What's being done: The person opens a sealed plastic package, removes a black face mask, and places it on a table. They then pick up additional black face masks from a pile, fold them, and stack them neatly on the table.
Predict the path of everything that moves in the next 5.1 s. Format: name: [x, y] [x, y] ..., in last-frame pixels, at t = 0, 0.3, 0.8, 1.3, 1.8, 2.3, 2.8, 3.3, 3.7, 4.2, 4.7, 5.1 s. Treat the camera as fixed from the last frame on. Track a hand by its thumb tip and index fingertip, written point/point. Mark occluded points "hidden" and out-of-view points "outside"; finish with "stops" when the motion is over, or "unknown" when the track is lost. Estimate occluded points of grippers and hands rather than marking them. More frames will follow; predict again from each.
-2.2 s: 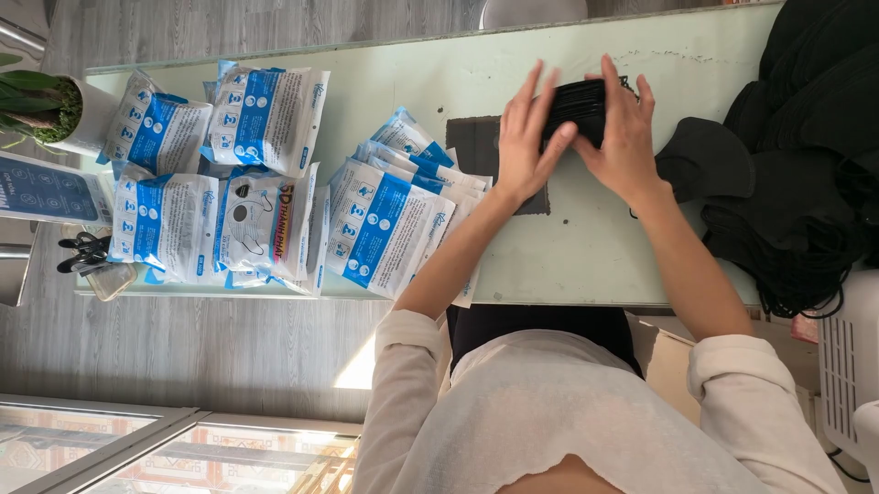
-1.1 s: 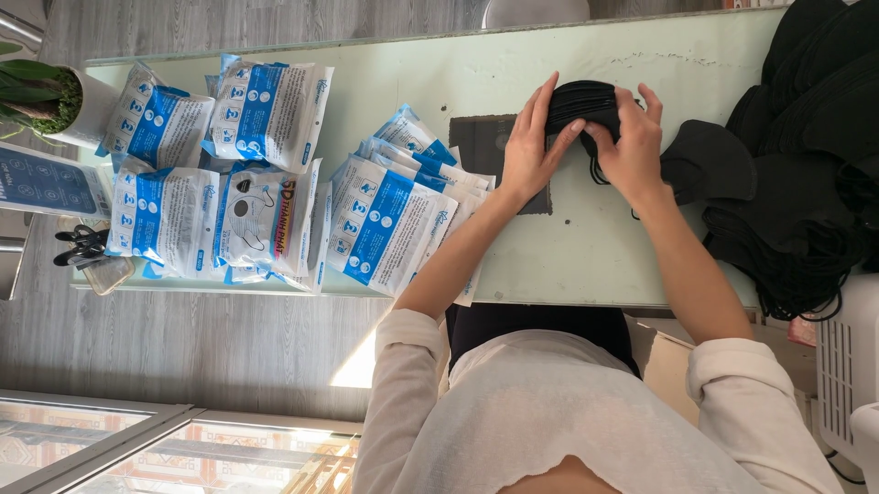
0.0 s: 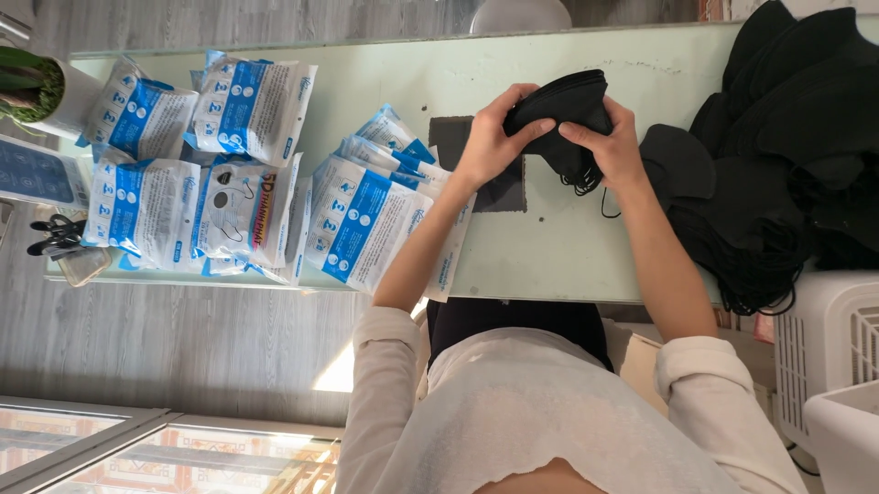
stack of black face masks: [563, 115] [554, 100] [547, 99] [552, 96] [570, 83] [567, 81] [556, 85] [548, 90] [548, 93] [565, 86] [551, 100] [553, 116]
blue and white plastic mask pouch: [365, 226] [365, 226] [346, 215] [367, 162] [435, 61] [424, 104] [423, 110] [418, 113] [446, 104] [457, 104] [466, 80] [484, 73]
left hand: [551, 122]/[542, 99] [470, 45]/[476, 23] [399, 198]/[391, 175] [351, 126]/[363, 146] [461, 97]/[467, 79] [464, 135]/[480, 120] [460, 147]/[458, 144] [465, 113]/[464, 125] [487, 96]/[490, 93] [505, 89]/[503, 99] [521, 83]/[512, 97] [539, 93]/[535, 105]
right hand: [560, 125]/[566, 109] [555, 105]/[563, 92] [549, 102]/[557, 88] [554, 100]/[562, 84] [571, 86]/[581, 71] [569, 82]/[579, 66] [560, 87]/[567, 71] [551, 94]/[559, 75] [548, 96]/[556, 79] [563, 87]/[573, 73] [538, 106]/[545, 92] [529, 115]/[541, 117]

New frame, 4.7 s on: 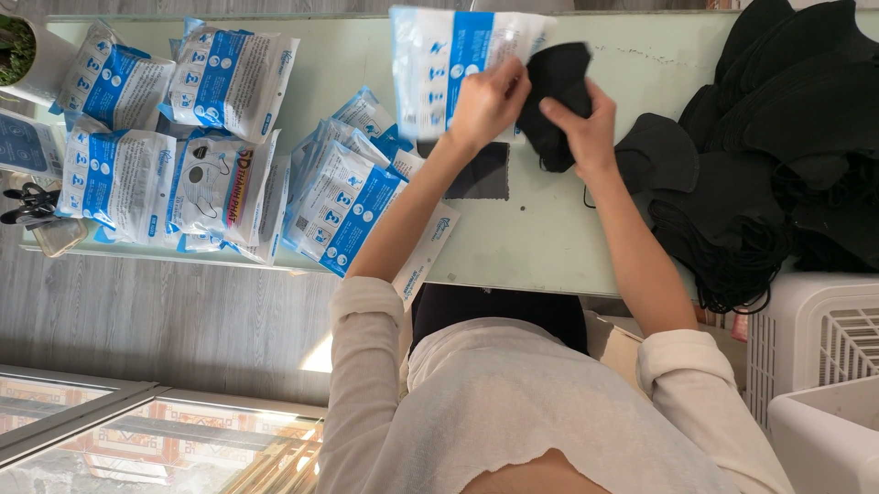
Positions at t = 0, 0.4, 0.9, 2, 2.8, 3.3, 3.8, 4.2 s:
stack of black face masks: [555, 93] [556, 109] [541, 134] hidden hidden hidden hidden hidden
blue and white plastic mask pouch: [464, 69] [486, 62] [475, 73] [579, 92] [553, 104] [554, 106] [565, 122] [565, 124]
left hand: [525, 73]/[515, 88] [543, 85]/[538, 98] [540, 74]/[539, 78] [613, 150]/[618, 127] [511, 88]/[527, 96] [512, 86]/[525, 96] [537, 103]/[547, 104] [525, 94]/[532, 108]
right hand: [541, 99]/[549, 84] [531, 107]/[544, 110] [520, 116]/[536, 125] [581, 119]/[574, 88] [568, 117]/[563, 102] [579, 104]/[574, 95] [591, 102]/[601, 95] [621, 98]/[633, 93]

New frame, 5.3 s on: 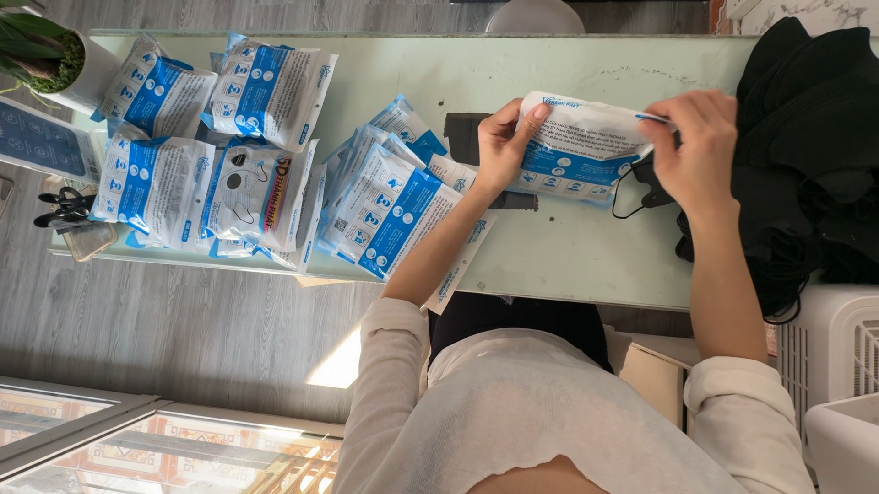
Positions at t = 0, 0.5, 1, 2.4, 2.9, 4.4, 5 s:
blue and white plastic mask pouch: [580, 148] [578, 154] [573, 163] [576, 178] [591, 153] [213, 173] [212, 177]
left hand: [542, 113]/[552, 109] [546, 118]/[556, 113] [551, 124]/[565, 121] [565, 124]/[576, 134] [550, 84]/[576, 84] [172, 188]/[170, 181] [227, 167]/[196, 161]
right hand: [643, 114]/[653, 116] [626, 111]/[633, 121] [608, 111]/[615, 125] [591, 122]/[601, 131] [647, 103]/[643, 115] [580, 116]/[564, 133] [576, 119]/[562, 136]

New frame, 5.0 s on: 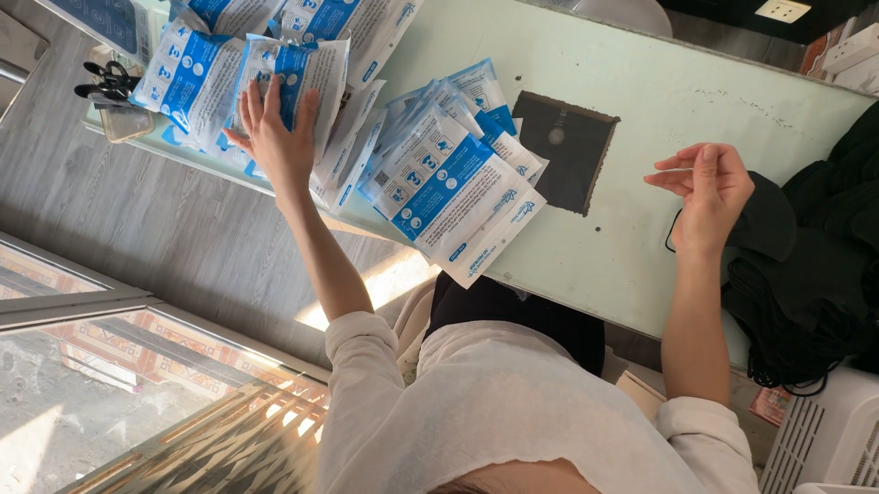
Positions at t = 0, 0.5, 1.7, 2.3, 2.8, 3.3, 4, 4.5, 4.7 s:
blue and white plastic mask pouch: [291, 99] [319, 99] stops
black face mask: [764, 220] [764, 220] [751, 191] [678, 127] [678, 120] [676, 116] [680, 112] [683, 109] [659, 81]
small pile of black face masks: [794, 305] [794, 305] [794, 305] [794, 305] [835, 297] [823, 272] [812, 247] stops
black face mask: hidden hidden hidden hidden hidden hidden [757, 218] [786, 197] [744, 126]
left hand: [313, 93]/[279, 77] [557, 36]/outside [701, 141]/[720, 127] [685, 118]/[679, 141] [684, 132]/[682, 134] [692, 130]/[682, 136] [693, 127]/[685, 129] [692, 120]/[692, 126] [679, 104]/[685, 122]
right hand: [709, 144]/[681, 158] [732, 145]/[709, 158] [778, 182]/[816, 155] [750, 225]/[781, 179] [856, 263]/outside [818, 235]/[844, 229] [763, 218]/[785, 178] [818, 169]/[835, 164] [802, 117]/[835, 100]

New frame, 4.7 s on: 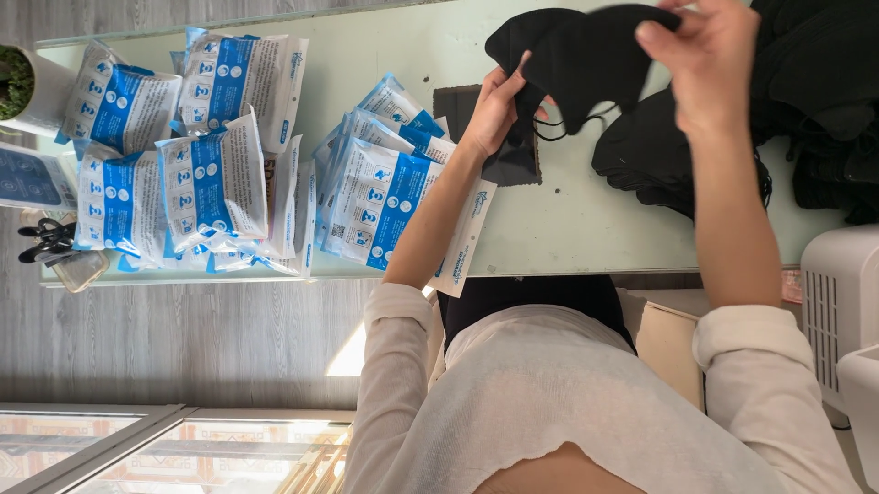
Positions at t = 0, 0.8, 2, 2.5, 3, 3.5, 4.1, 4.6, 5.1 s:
black face mask: [593, 58] [548, 45] hidden hidden hidden hidden hidden hidden hidden
black face mask: hidden [650, 143] [528, 45] [533, 34] hidden hidden hidden hidden hidden
black face mask: hidden hidden [641, 135] [583, 90] [559, 54] [538, 56] [489, 38] [484, 39] [500, 43]
black face mask: hidden hidden hidden hidden hidden hidden [643, 138] [635, 140] [610, 109]
left hand: [529, 61]/[545, 72] [542, 78]/[545, 71] [515, 53]/[534, 69] [512, 49]/[542, 64] [511, 62]/[572, 82] [547, 78]/[547, 94] [502, 54]/[501, 96] [496, 55]/[506, 80] [496, 53]/[524, 82]
right hand: [637, 31]/[655, 5] [632, 102]/[638, 52] [654, 130]/[661, 101] [623, 62]/[627, 51] [598, 28]/[605, 28] [592, 44]/[591, 13] [641, 125]/[637, 102] [639, 110]/[643, 103] [622, 56]/[620, 56]

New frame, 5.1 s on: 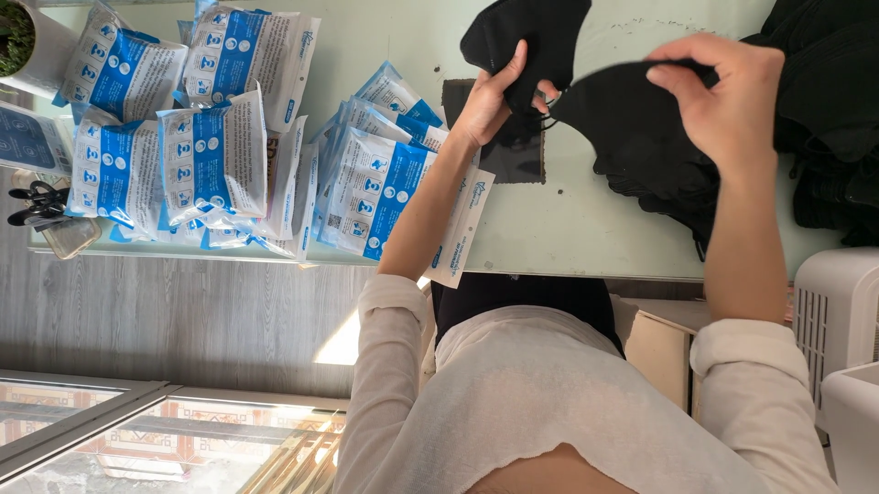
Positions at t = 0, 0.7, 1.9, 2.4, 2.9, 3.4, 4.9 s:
black face mask: [635, 115] [574, 60] [561, 72] [563, 69] [562, 70] [558, 72] hidden
black face mask: hidden hidden [658, 155] [662, 154] [663, 154] [657, 155] [559, 79]
left hand: [524, 48]/[549, 81] [498, 51]/[598, 68] [569, 87]/[562, 95] [571, 82]/[568, 95] [571, 82]/[570, 94] [567, 84]/[569, 96] [568, 101]/[567, 107]
right hand: [652, 62]/[651, 61] [612, 19]/[617, 15] [665, 149]/[667, 108] [679, 133]/[677, 114] [685, 133]/[686, 113] [679, 136]/[687, 121] [631, 88]/[648, 34]

